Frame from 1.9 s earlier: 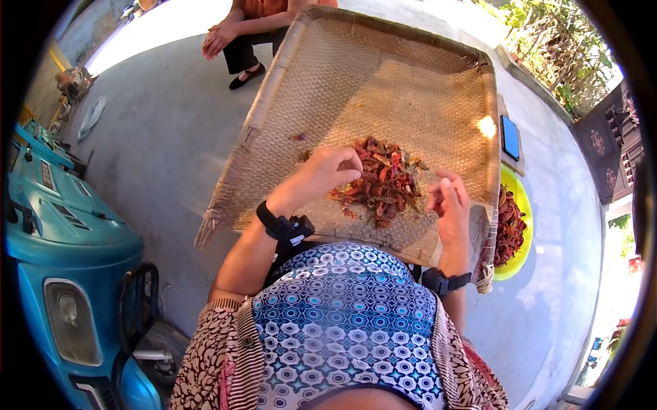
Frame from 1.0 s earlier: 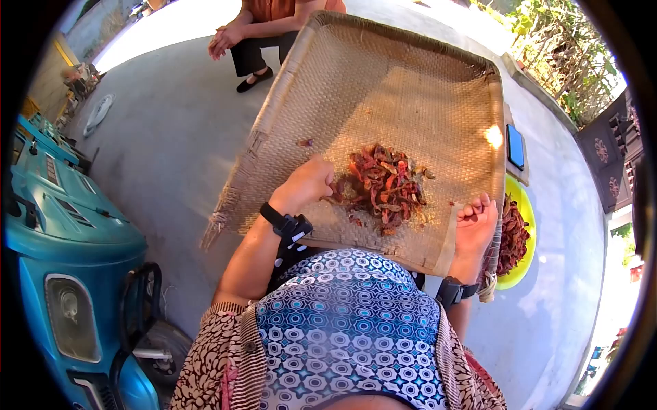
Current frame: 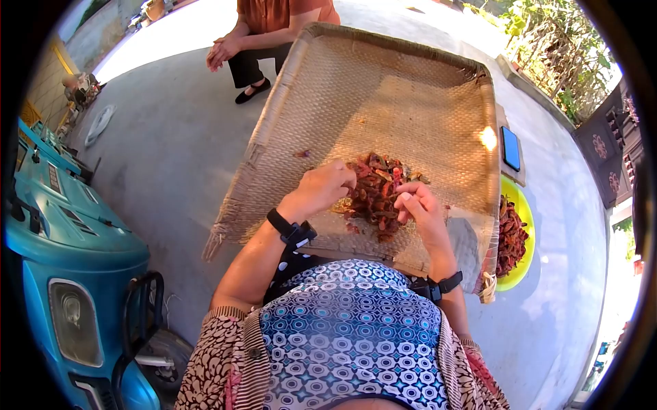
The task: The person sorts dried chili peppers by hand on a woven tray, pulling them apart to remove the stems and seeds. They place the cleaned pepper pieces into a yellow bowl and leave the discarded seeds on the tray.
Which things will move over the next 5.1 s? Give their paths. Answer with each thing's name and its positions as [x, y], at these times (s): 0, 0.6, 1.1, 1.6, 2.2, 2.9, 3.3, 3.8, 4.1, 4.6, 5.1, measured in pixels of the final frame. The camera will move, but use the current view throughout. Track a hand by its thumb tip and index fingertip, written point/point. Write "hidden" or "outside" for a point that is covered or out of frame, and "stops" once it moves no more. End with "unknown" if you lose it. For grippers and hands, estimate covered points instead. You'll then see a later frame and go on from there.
dried red chili pepper: [351, 189] [376, 201] [513, 213] hidden hidden hidden hidden hidden hidden hidden hidden
dried red chili pepper: hidden hidden hidden hidden hidden hidden [362, 169] [388, 192] [485, 203] hidden hidden
left hand: [347, 192]/[349, 187] [367, 201]/[364, 197] [324, 205]/[325, 199] [373, 195]/[373, 193] [384, 196]/[383, 191] [353, 191]/[355, 179] [367, 175]/[366, 172] [382, 181]/[386, 180] [362, 193]/[363, 182] [361, 180]/[357, 177] [369, 186]/[370, 180]
right hand: [402, 196]/[399, 190] [387, 199]/[387, 193] [509, 204]/[520, 204] [387, 203]/[389, 202] [423, 198]/[417, 195] [512, 214]/[508, 208] [473, 195]/[463, 186] [396, 200]/[392, 204] [495, 193]/[488, 191] [431, 192]/[425, 189] [422, 193]/[419, 195]

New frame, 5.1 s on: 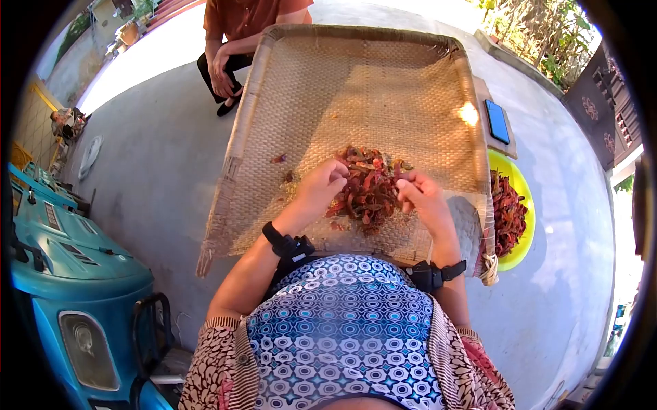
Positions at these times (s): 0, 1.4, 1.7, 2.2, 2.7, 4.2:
dried red chili pepper: hidden hidden [345, 165] [373, 182] [476, 183] hidden
left hand: [345, 181]/[346, 175] [338, 168]/[343, 160] [337, 171]/[339, 164] [361, 185]/[361, 178] [349, 165]/[347, 159] [339, 163]/[338, 157]
right hand: [401, 181]/[399, 183] [489, 177]/[483, 171] [407, 181]/[403, 178] [380, 189]/[378, 188] [487, 174]/[482, 169] [357, 164]/[358, 154]

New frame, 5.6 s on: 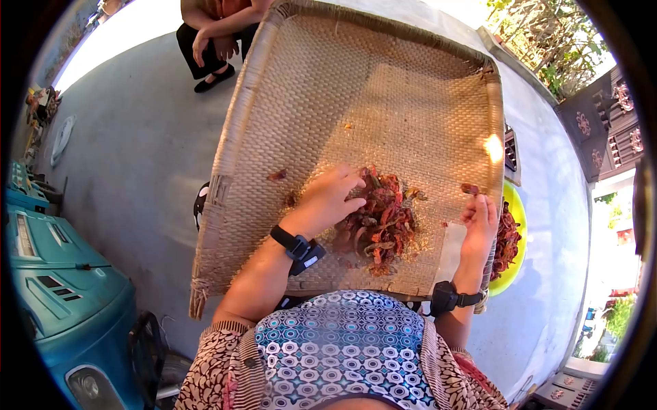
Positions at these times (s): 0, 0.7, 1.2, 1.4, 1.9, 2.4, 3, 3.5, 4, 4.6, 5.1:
dried red chili pepper: hidden [377, 190] [376, 194] [459, 179] hidden hidden hidden hidden hidden hidden hidden
dried red chili pepper: hidden hidden hidden hidden [376, 191] [388, 190] [444, 199] hidden hidden hidden hidden
dried orange-red chili pepper: hidden hidden hidden hidden hidden hidden hidden [406, 215] [394, 222] [402, 217] hidden
left hand: [361, 200]/[359, 188] [359, 188]/[355, 186] [365, 191]/[369, 181] [356, 189]/[369, 175] [366, 195]/[367, 190] [370, 197]/[372, 187] [361, 190]/[365, 178] [362, 195]/[363, 186] [367, 187]/[374, 179] [371, 189]/[379, 180] [376, 196]/[376, 191]
right hand: [481, 198]/[476, 195] [388, 199]/[392, 188] [379, 207]/[384, 199] [453, 193]/[457, 189] [465, 200]/[471, 191] [401, 200]/[401, 194] [440, 204]/[442, 202] [433, 216]/[435, 202] [409, 226]/[408, 216] [413, 230]/[412, 216] [462, 210]/[456, 202]

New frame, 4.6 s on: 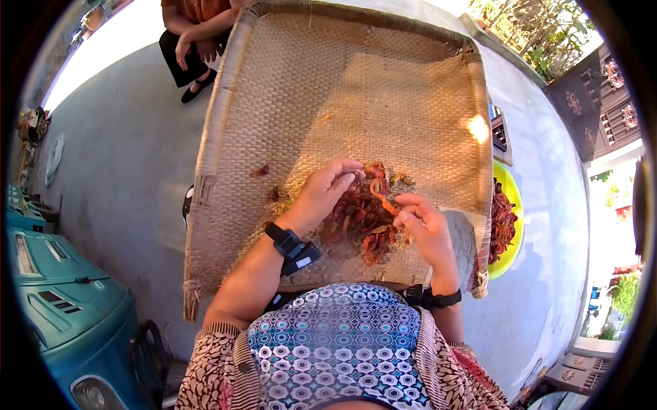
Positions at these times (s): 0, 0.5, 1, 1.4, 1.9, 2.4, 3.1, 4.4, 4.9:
left hand: [353, 177]/[361, 167] [358, 183]/[358, 178] [358, 204]/[360, 192] [353, 197]/[353, 193] [353, 186]/[353, 182] [356, 190]/[355, 183] [355, 192]/[353, 186] [353, 185]/[352, 182] [351, 189]/[351, 183]
right hand: [400, 215]/[398, 201] [451, 192]/[444, 184] [457, 185]/[454, 179] [389, 203]/[392, 194] [381, 205]/[382, 194] [375, 210]/[370, 192] [400, 199]/[400, 185] [406, 196]/[411, 185] [422, 186]/[417, 186]

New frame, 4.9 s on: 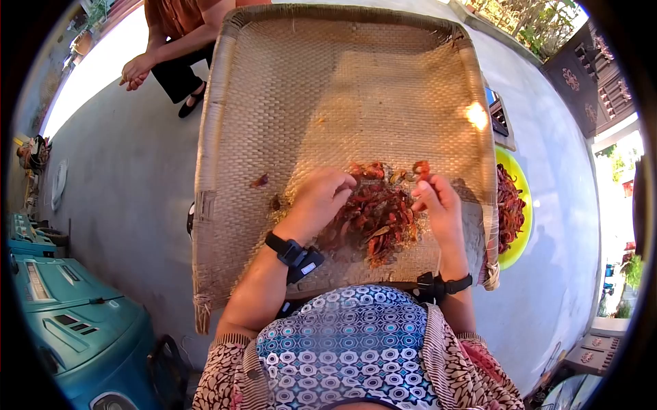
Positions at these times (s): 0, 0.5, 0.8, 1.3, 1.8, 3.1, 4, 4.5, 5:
small bunch of dried chilies: hidden hidden hidden hidden hidden hidden [362, 175] [505, 168] hidden
dried red chili pepper: hidden hidden hidden hidden hidden hidden hidden [340, 174] [367, 186]
left hand: [350, 192]/[350, 185] [350, 192]/[345, 188] [340, 184]/[339, 165] [361, 189]/[362, 165] [354, 179]/[353, 161] [348, 183]/[348, 168] [329, 171]/[324, 162] [344, 179]/[342, 168] [365, 198]/[367, 183]
right hand: [422, 183]/[418, 183] [400, 186]/[403, 173] [376, 181]/[378, 170] [382, 191]/[387, 187] [403, 184]/[406, 177] [415, 176]/[413, 167] [365, 179]/[365, 166] [505, 168]/[511, 161] [370, 189]/[372, 178]

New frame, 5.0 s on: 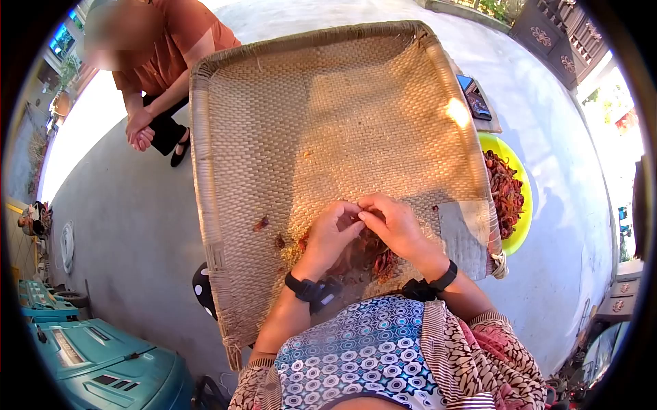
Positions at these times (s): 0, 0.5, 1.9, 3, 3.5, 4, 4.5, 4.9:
dried red chili pepper: [361, 212] [490, 159] hidden hidden hidden hidden hidden hidden
small bunch of dried chilies: hidden hidden [383, 218] [506, 165] hidden hidden hidden hidden
dried red chili pepper: hidden hidden hidden hidden hidden hidden [345, 208] [361, 218]
left hand: [362, 223]/[360, 209] [341, 220]/[342, 209] [340, 213]/[342, 204] [342, 209]/[338, 199] [339, 209]/[335, 199] [341, 211]/[339, 200] [347, 210]/[344, 201] [356, 216]/[355, 212]
right hand: [364, 215]/[364, 203] [490, 166]/[494, 159] [386, 226]/[384, 205] [504, 164]/[509, 162] [445, 199]/[452, 187] [425, 222]/[430, 212] [429, 199]/[435, 183] [364, 223]/[362, 214]

